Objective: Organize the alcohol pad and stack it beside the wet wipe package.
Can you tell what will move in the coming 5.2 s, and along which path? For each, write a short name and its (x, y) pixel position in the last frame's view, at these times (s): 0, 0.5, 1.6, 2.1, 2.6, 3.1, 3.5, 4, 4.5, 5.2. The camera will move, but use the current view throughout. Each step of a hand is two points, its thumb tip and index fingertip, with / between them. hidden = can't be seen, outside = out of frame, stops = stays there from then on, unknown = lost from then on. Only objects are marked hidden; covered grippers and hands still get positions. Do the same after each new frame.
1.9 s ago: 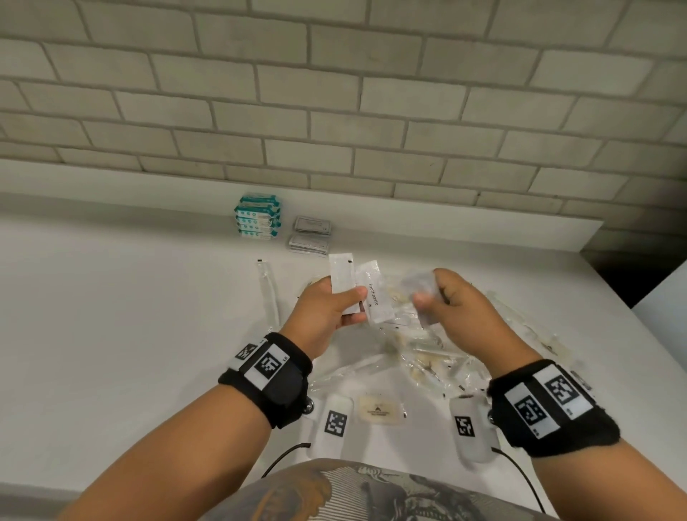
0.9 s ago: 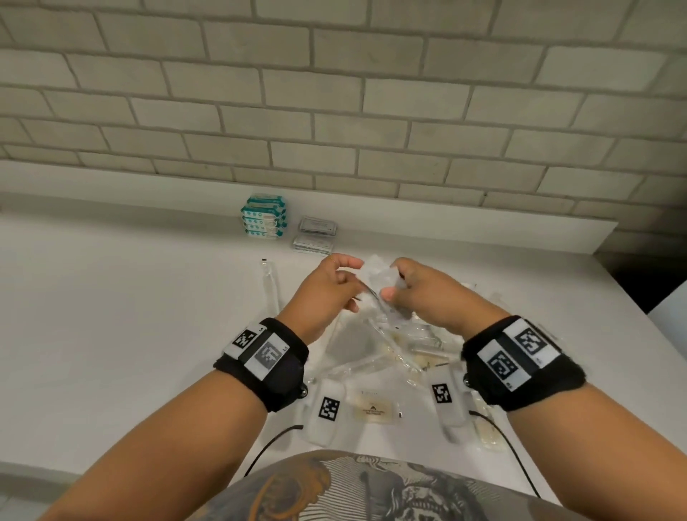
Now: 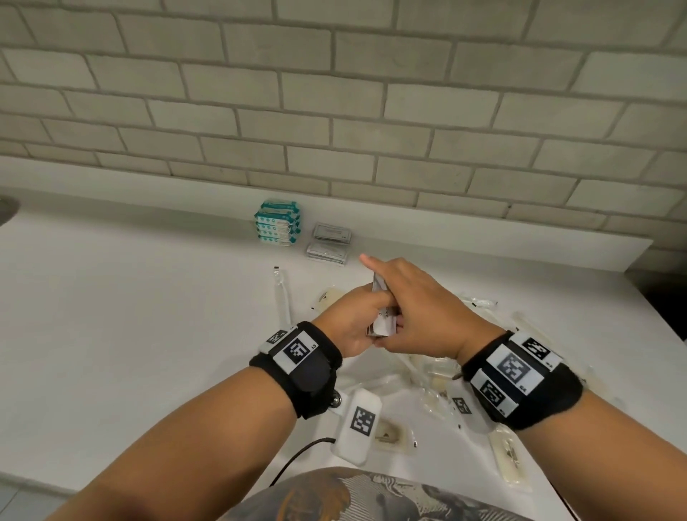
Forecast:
stack of white alcohol pads: (382, 308) (364, 252) (382, 244) stops
left hand: (400, 302)/(411, 299) (371, 235)/(385, 241) (371, 250)/(374, 229) (368, 234)/(366, 229) (361, 228)/(371, 230) (358, 233)/(370, 235) (368, 243)/(376, 242) (379, 337)/(355, 341) (393, 316)/(387, 317) (382, 343)/(398, 325)
right hand: (373, 341)/(360, 251) (373, 261)/(371, 266) (390, 259)/(390, 235) (392, 240)/(383, 234) (393, 239)/(386, 233) (393, 240)/(384, 236) (417, 258)/(409, 250) (497, 357)/(479, 351) (503, 345)/(487, 349) (436, 337)/(448, 330)

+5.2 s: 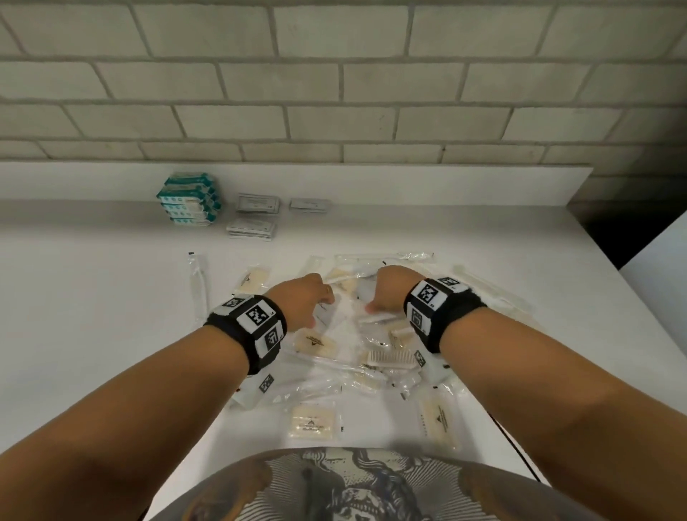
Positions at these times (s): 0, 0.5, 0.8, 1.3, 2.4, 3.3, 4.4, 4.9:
stack of white alcohol pads: (370, 306) (373, 302) (372, 275) (378, 284) (315, 232) (267, 236) (284, 249) (281, 236)
left hand: (311, 321)/(329, 299) (313, 320)/(312, 305) (331, 303)/(342, 284) (330, 280)/(312, 296) (292, 209)/(332, 213) (278, 237)/(290, 228) (273, 239)/(295, 235) (270, 229)/(287, 229)
right hand: (368, 307)/(382, 296) (395, 305)/(384, 292) (396, 282)/(380, 267) (396, 297)/(377, 272) (319, 253)/(312, 228) (335, 262)/(316, 259) (309, 265)/(317, 260) (302, 236)/(309, 237)

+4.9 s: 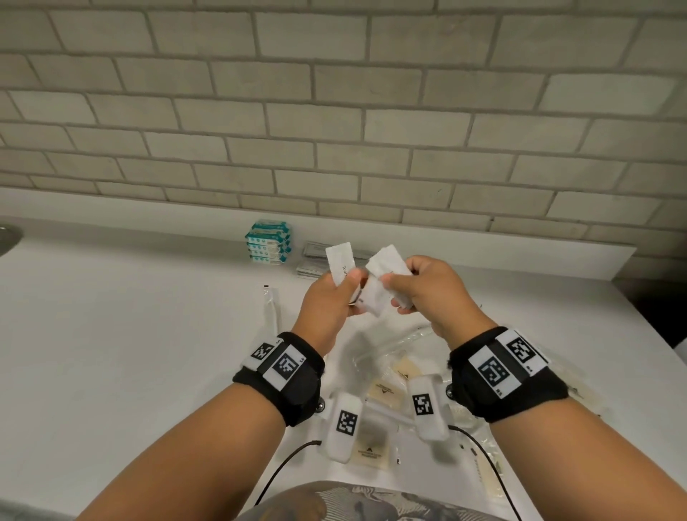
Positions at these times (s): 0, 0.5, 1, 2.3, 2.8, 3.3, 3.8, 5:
stack of white alcohol pads: (367, 275) (367, 280) (367, 284) (356, 316) (348, 317) (328, 274) (362, 274) (366, 253)
left hand: (360, 268)/(371, 270) (376, 290)/(381, 274) (364, 266)/(391, 271) (373, 304)/(380, 307) (367, 290)/(380, 292) (336, 262)/(347, 264) (361, 277)/(359, 262) (361, 275)/(359, 268)
right hand: (384, 277)/(390, 278) (377, 278)/(376, 274) (358, 290)/(360, 254) (349, 335)/(333, 260) (346, 337)/(324, 261) (350, 284)/(350, 284) (370, 292)/(374, 292) (373, 280)/(377, 276)

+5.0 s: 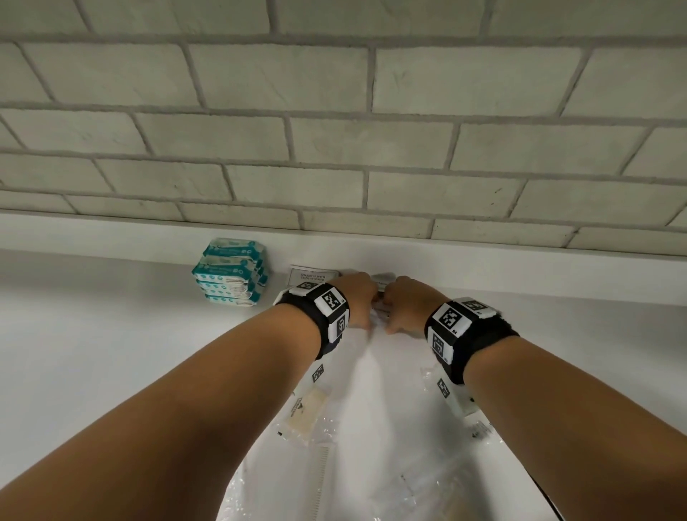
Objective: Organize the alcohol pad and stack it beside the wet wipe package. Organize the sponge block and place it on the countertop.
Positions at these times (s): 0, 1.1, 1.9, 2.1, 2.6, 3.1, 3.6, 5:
stack of white alcohol pads: (381, 304) (371, 318) stops
left hand: (371, 322)/(368, 305) (318, 443)/(297, 402) outside outside outside outside outside outside
right hand: (391, 330)/(395, 320) outside outside outside/(439, 491) outside outside outside outside

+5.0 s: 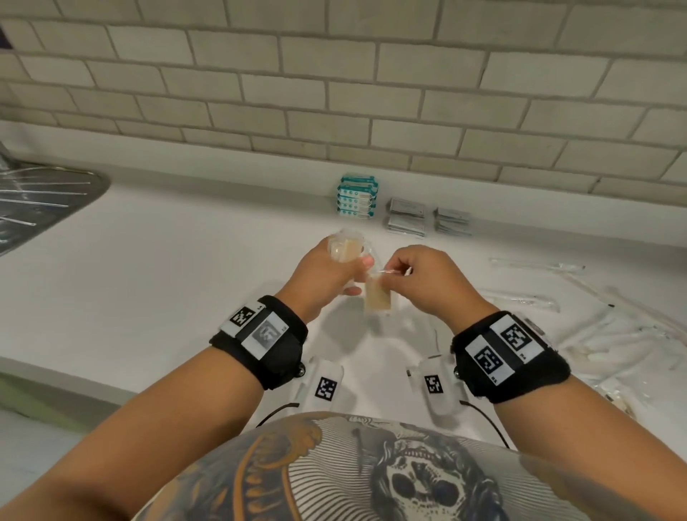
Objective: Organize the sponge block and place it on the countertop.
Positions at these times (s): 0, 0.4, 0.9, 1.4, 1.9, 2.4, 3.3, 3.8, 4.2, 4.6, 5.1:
bunch of wrapped beige sponge blocks: (347, 249) (313, 263) (323, 265) (323, 256) (307, 274) (317, 261) (294, 279) (313, 262) (317, 273) (303, 280) (316, 284)
wrapped beige sponge block: (378, 292) (362, 350) stops
left hand: (370, 258)/(363, 247) (327, 261)/(331, 253) (336, 257)/(342, 258) (338, 266)/(327, 251) (326, 254)/(331, 260) (347, 268)/(334, 241) (307, 276)/(306, 271) (330, 271)/(334, 265) (326, 276)/(326, 265) (323, 280)/(326, 274) (310, 283)/(305, 285)
right hand: (385, 278)/(388, 280) (374, 327)/(374, 331) (346, 269)/(356, 256) (344, 266)/(353, 269) (357, 260)/(359, 254) (347, 269)/(351, 270) (328, 292)/(333, 286) (326, 280)/(325, 281) (333, 255)/(335, 250) (361, 259)/(361, 264) (345, 272)/(347, 279)

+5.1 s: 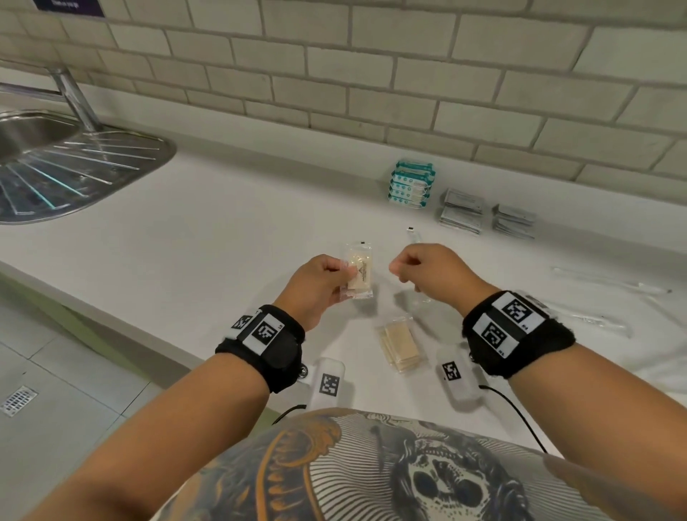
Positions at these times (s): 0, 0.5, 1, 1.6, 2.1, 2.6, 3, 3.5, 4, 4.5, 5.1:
bunch of wrapped beige sponge blocks: (360, 272) (388, 273) (400, 341) (394, 310) (392, 309) (393, 303) (459, 266) (480, 247) (462, 234) (455, 241) hidden
left hand: (353, 270)/(348, 271) (381, 280)/(383, 274) (378, 322)/(374, 337) (389, 322)/(379, 305) (389, 320)/(386, 273) (385, 310)/(390, 278) (441, 268)/(445, 244) (450, 318)/(462, 295) (453, 232)/(456, 229) (444, 238)/(444, 238) (476, 248)/(471, 248)
right hand: (391, 263)/(392, 270) (389, 257)/(390, 259) (393, 314)/(396, 313) (396, 325)/(399, 317) (401, 324)/(401, 304) (400, 312)/(400, 307) (468, 267)/(473, 266) (477, 246)/(488, 246) (458, 234)/(459, 238) (453, 238)/(467, 240) (596, 289)/(596, 302)

